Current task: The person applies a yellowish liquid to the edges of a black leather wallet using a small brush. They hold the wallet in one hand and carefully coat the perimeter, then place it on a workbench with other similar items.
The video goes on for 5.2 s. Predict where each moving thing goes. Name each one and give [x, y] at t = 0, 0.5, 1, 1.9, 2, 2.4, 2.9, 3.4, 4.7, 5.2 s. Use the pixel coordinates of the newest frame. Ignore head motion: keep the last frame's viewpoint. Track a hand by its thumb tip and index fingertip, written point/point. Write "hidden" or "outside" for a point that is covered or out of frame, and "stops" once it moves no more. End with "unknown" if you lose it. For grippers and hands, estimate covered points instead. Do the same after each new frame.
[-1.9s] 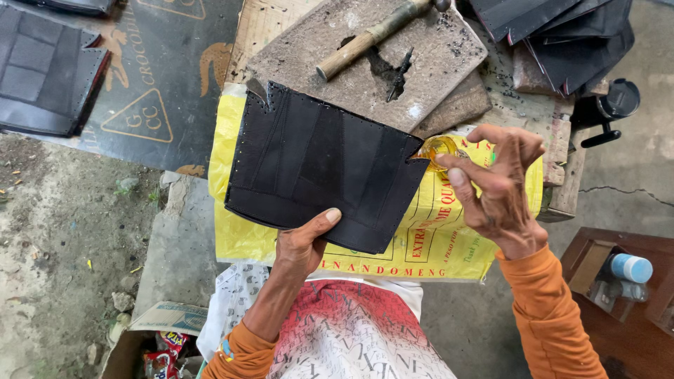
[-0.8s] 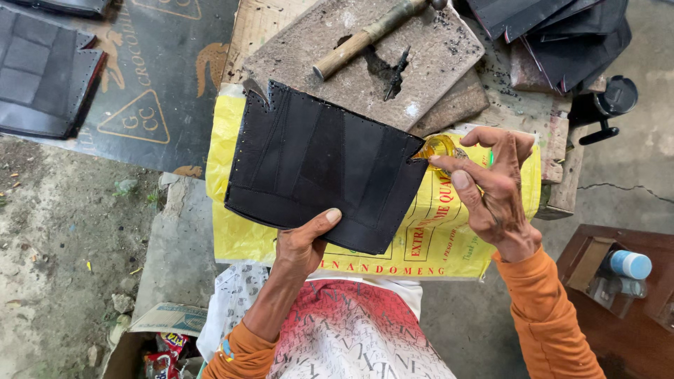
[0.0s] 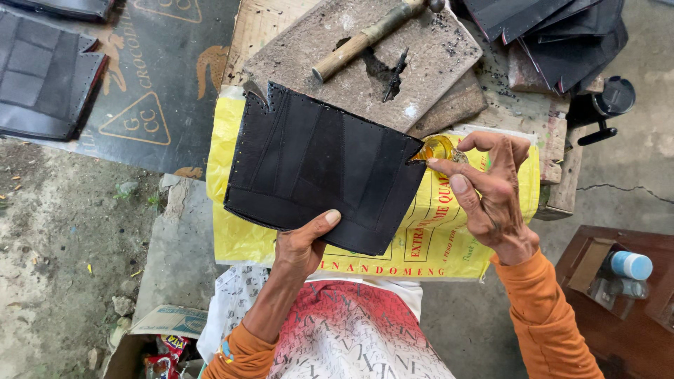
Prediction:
black patchwork leather wallet: [321, 168] [322, 169] [322, 167] [320, 169] [313, 166] [316, 166] [318, 165] [331, 166] [339, 164] [336, 160]
left hand: [332, 217]/[326, 188] [333, 216]/[328, 187] [334, 216]/[327, 186] [329, 213]/[322, 184] [319, 208]/[313, 180] [321, 204]/[319, 184] [325, 199]/[315, 177] [337, 199]/[326, 173] [341, 195]/[340, 177] [340, 191]/[340, 177]
right hand: [453, 179]/[435, 159] [445, 181]/[425, 160] [434, 181]/[416, 163] [477, 162]/[443, 162] [479, 149]/[452, 164] [456, 172]/[423, 155] [457, 163]/[453, 161] [420, 165]/[449, 133] [411, 165]/[433, 132] [407, 172]/[410, 168]

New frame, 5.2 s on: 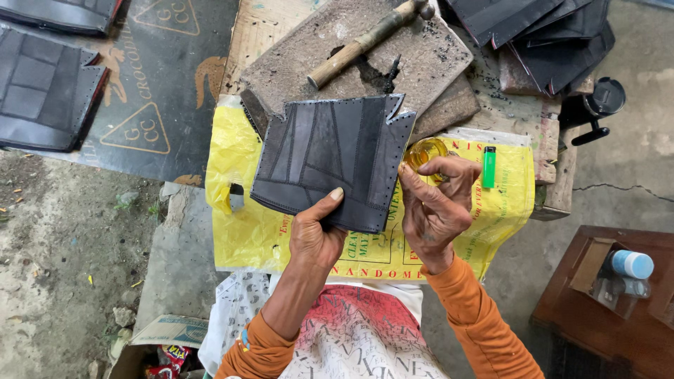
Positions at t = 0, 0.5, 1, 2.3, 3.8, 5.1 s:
black patchwork leather wallet: [333, 163] [332, 161] [328, 159] [325, 150] [340, 169] [323, 153]
left hand: [337, 193]/[337, 180] [336, 192]/[334, 178] [334, 191]/[328, 172] [331, 182]/[330, 169] [340, 200]/[338, 183] [333, 186]/[327, 169]
right hand: [400, 172]/[401, 168] [396, 185]/[396, 187] [463, 168]/[437, 170] [409, 211]/[393, 196] [450, 159]/[443, 128] [411, 197]/[412, 164]

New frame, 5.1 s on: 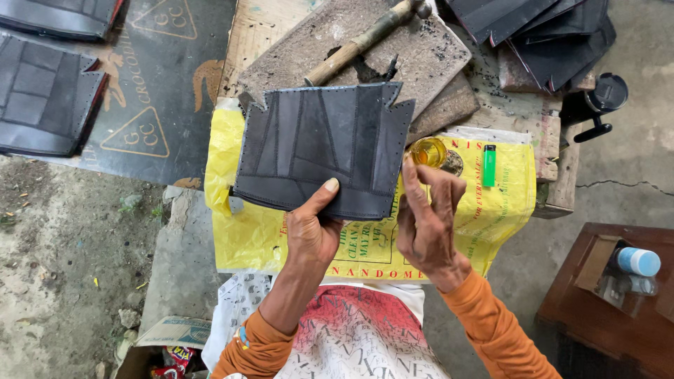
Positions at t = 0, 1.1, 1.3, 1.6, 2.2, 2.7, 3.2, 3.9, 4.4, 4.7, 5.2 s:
black patchwork leather wallet: [321, 152] [298, 162] [310, 165] [315, 165] [315, 162] [317, 160] [317, 160] [316, 157] stops
left hand: [331, 185]/[326, 167] [317, 205]/[308, 181] [324, 211]/[314, 185] [330, 213]/[321, 186] [331, 210]/[330, 192] [332, 208]/[319, 177] [333, 207]/[320, 176] [334, 203]/[329, 181] [336, 200]/[329, 178] [335, 200]/[330, 179] [334, 197]/[324, 174]
right hand: [409, 195]/[408, 161] [469, 170]/[441, 171] [453, 165]/[434, 157] [440, 162]/[423, 145] [439, 165]/[422, 146] [435, 169]/[419, 156] [438, 173]/[417, 162] [435, 183]/[406, 185] [435, 182]/[411, 174] [429, 190]/[403, 188] [422, 201]/[399, 204]

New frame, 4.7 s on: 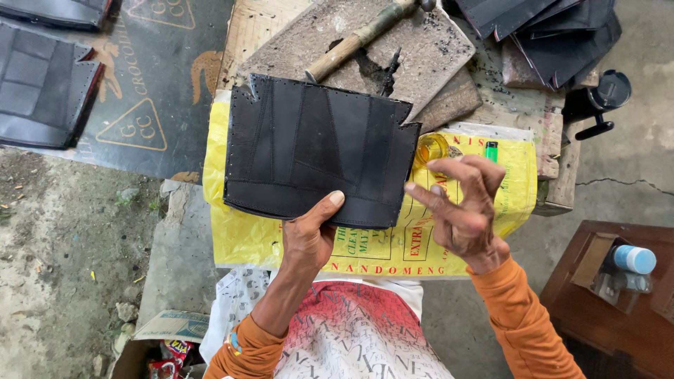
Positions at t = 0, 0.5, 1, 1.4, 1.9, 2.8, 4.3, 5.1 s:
black patchwork leather wallet: [319, 153] [316, 151] [313, 145] [317, 137] [317, 139] [314, 141] [310, 137] [339, 169]
left hand: [336, 197]/[331, 175] [335, 194]/[325, 170] [336, 194]/[339, 178] [341, 187]/[340, 169] [340, 187]/[341, 174] [335, 183]/[339, 171] [330, 181]/[333, 173] [294, 194]/[308, 171]
right hand: [433, 189]/[407, 187] [425, 200]/[402, 203] [462, 167]/[442, 169] [429, 195]/[412, 186] [424, 201]/[404, 191] [423, 210]/[399, 207] [398, 215]/[396, 180] [465, 204]/[463, 180]

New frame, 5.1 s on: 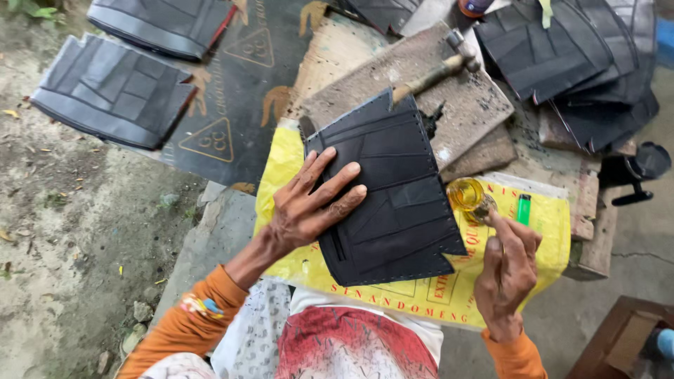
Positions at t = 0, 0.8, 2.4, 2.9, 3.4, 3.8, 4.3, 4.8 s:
black patchwork leather wallet: [384, 189] [314, 92] outside outside outside stops
black zippered leather wallet: [381, 13] [381, 13] [381, 13] [381, 13] [381, 13] outside outside outside
left hand: [343, 206]/[359, 187] [306, 130]/[294, 108] outside outside outside outside outside [574, 83]/[579, 39]
right hand: [496, 237]/[495, 214] [374, 127]/[374, 80] unknown

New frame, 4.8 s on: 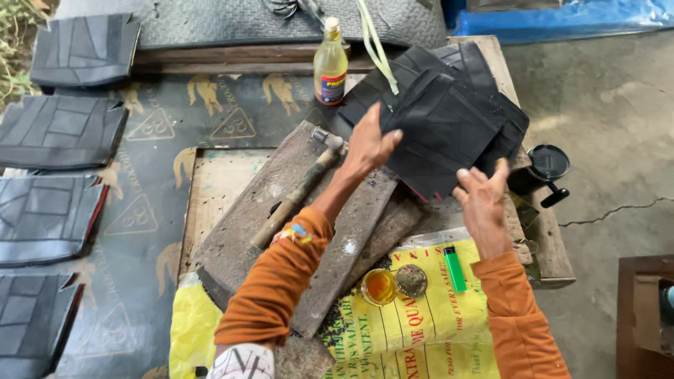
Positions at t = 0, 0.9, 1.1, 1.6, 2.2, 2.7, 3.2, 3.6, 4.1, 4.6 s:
black zippered leather wallet: [440, 128] [483, 123] [494, 141] [486, 131] [366, 203] [308, 349] [322, 373] outside [250, 308] [273, 319]
left hand: [401, 133]/[384, 97] [193, 111]/[166, 100] [198, 116]/[169, 112] [245, 80]/[253, 80] [251, 243]/[215, 204] [266, 374]/[264, 337] outside/[297, 344] outside [284, 356]/[266, 324] [317, 354]/[312, 337]
right hand: [465, 171]/[506, 154] [512, 184]/[529, 165] [517, 186]/[536, 170] [511, 178]/[530, 159] [407, 252]/[440, 182] [427, 310]/[426, 253] [366, 350]/[383, 276] [364, 348]/[377, 275] [357, 322]/[376, 270] [357, 334]/[390, 265]

